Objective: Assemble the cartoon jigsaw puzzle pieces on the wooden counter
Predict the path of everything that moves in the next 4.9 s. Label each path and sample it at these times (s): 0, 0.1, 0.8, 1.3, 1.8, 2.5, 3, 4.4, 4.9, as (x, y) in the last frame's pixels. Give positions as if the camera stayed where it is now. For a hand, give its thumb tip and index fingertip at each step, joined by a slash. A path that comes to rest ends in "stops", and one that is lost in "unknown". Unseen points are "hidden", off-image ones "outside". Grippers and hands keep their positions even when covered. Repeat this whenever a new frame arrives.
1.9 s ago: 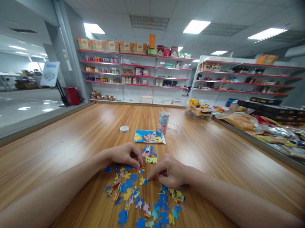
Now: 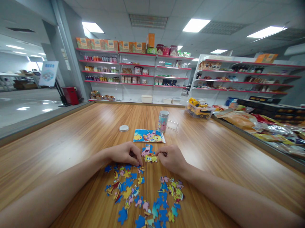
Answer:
pink puzzle piece: (164, 180) (164, 180) (164, 180) (163, 180) (161, 179) (156, 179) stops
right hand: (160, 154)/(156, 158) (160, 154)/(155, 156) (161, 155)/(154, 156) (166, 187)/(173, 167) (165, 188)/(173, 171) (157, 176)/(168, 169) (151, 178)/(146, 176) (144, 214)/(129, 196) (145, 190)/(135, 187)

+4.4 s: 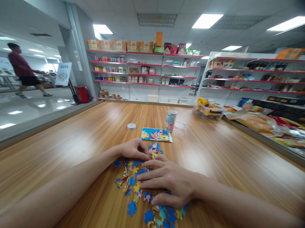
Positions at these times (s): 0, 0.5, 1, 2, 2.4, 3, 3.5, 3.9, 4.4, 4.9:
yellow cartoon face puzzle piece: hidden hidden hidden hidden hidden (177, 190) (169, 174) (167, 168) (164, 165) (162, 158)
left hand: (151, 160)/(149, 161) (150, 161)/(148, 161) (151, 160)/(148, 161) (150, 159)/(148, 161) (150, 159)/(148, 161) (150, 159)/(147, 161) (151, 157)/(155, 154) (150, 159)/(155, 157) stops
right hand: (153, 209)/(138, 191) (153, 186)/(143, 182) (157, 178)/(148, 177) (165, 173)/(150, 174) (165, 170)/(163, 168) (179, 197)/(179, 176) (171, 176)/(174, 166) (170, 170)/(164, 165) (168, 169)/(164, 164) (163, 162)/(164, 158)

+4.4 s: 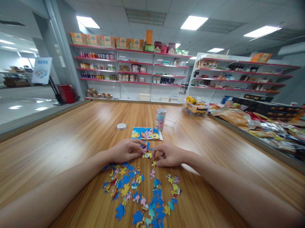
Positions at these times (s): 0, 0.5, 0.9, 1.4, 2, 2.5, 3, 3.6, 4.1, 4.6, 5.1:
yellow cartoon face puzzle piece: (154, 163) (152, 157) (149, 155) (150, 156) (150, 157) (150, 157) (150, 158) hidden hidden hidden hidden
left hand: (141, 155)/(146, 156) (141, 155)/(146, 155) (142, 154)/(147, 154) (141, 155)/(146, 155) (141, 155)/(146, 155) (141, 155)/(147, 156) (141, 155)/(146, 155) (140, 140)/(135, 150) (141, 142)/(130, 153) (142, 145)/(129, 152) (143, 151)/(131, 154)
right hand: (157, 167)/(154, 162) (153, 160)/(154, 156) (152, 162)/(154, 161) (153, 162)/(155, 160) (158, 160)/(149, 155) (158, 160)/(152, 164) (159, 162)/(152, 166) (159, 163)/(151, 164) (159, 163)/(151, 166) (157, 156)/(153, 158) (157, 162)/(153, 165)

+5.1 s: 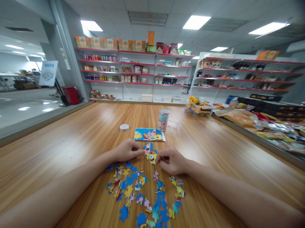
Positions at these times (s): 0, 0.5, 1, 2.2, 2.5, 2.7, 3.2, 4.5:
pink puzzle piece: (156, 175) (150, 171) (150, 177) stops
left hand: (146, 152)/(134, 156) (145, 155)/(149, 154) (145, 152)/(148, 153) (145, 152)/(148, 153) (140, 149)/(144, 148) (132, 146)/(139, 139) (135, 145)/(140, 144) (137, 145)/(141, 147)
right hand: (160, 164)/(156, 167) (153, 174)/(155, 173) (153, 165)/(152, 168) (159, 154)/(158, 156) (158, 154)/(158, 155) (158, 153)/(157, 155) (157, 152)/(157, 153) (155, 189)/(173, 175)

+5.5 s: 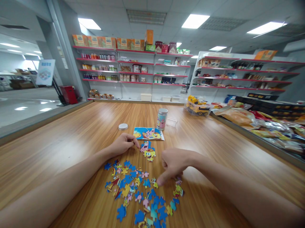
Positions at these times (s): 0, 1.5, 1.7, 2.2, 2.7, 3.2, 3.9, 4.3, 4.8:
pile of loose puzzle pieces: (142, 192) (138, 192) (138, 192) (134, 191) (133, 192) stops
right hand: (155, 188)/(175, 179) (153, 212)/(171, 183) (161, 213)/(176, 184) (173, 212)/(177, 185) (172, 204)/(174, 181) (166, 191)/(176, 177) outside/(188, 217) outside/(176, 222) (160, 189)/(177, 188)

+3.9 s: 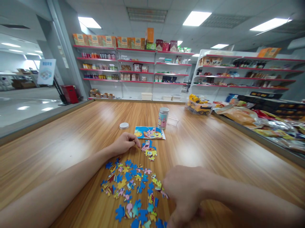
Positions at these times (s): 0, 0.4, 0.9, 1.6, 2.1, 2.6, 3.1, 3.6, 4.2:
yellow and white puzzle piece: hidden hidden (158, 185) (153, 171) (156, 162) (156, 159) (156, 157) (156, 156) (154, 154)
left hand: (134, 144)/(139, 148) (134, 144)/(139, 148) (134, 145)/(139, 148) (140, 150)/(151, 151) (139, 149)/(151, 150) (140, 149)/(150, 150) (140, 151)/(151, 155) stops
right hand: outside/(190, 216) outside/(177, 222) (161, 188)/(179, 187) (152, 175)/(169, 178) (158, 166)/(171, 164) (157, 159)/(169, 159) (158, 162)/(160, 156) (159, 161)/(159, 156) (156, 159)/(158, 156)

